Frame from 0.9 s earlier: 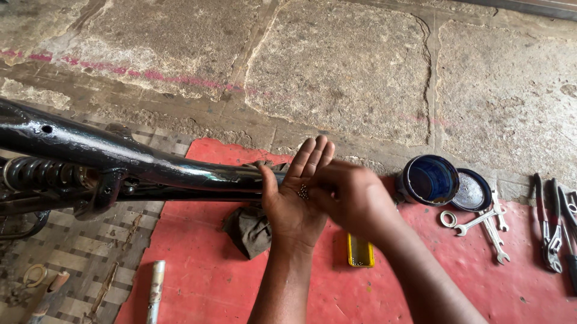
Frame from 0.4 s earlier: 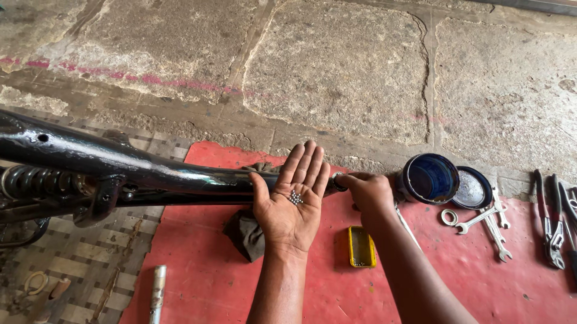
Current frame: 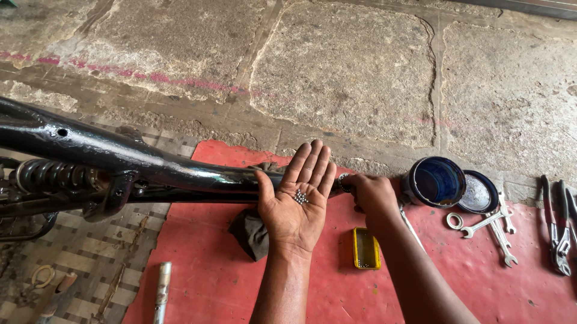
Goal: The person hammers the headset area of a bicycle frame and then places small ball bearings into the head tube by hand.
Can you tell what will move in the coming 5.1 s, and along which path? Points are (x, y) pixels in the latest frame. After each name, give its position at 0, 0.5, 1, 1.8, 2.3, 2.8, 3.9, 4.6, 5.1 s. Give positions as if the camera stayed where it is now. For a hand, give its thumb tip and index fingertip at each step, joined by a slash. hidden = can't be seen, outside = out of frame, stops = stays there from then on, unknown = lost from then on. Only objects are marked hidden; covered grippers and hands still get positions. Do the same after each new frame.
right hand: (351, 176)/(347, 183) (358, 185)/(353, 172) (351, 203)/(344, 175) (372, 202)/(363, 179) (320, 201)/(314, 188) (308, 208)/(315, 199) (348, 177)/(348, 171) (347, 177)/(347, 172) (360, 179)/(353, 165)

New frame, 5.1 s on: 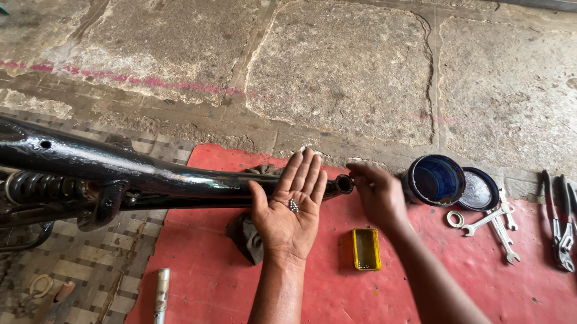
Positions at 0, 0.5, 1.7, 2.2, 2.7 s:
bunch of small steel ball bearings: (293, 206) (295, 203) (303, 202) (312, 202) (234, 253)
left hand: (244, 180)/(301, 153) (246, 178)/(301, 150) (253, 177)/(309, 148) (247, 176)/(317, 135) (11, 214)/(196, 68)
right hand: (357, 179)/(350, 165) (354, 201)/(340, 175) (382, 206)/(382, 199) (379, 167)/(367, 159) (320, 249)/(304, 202)

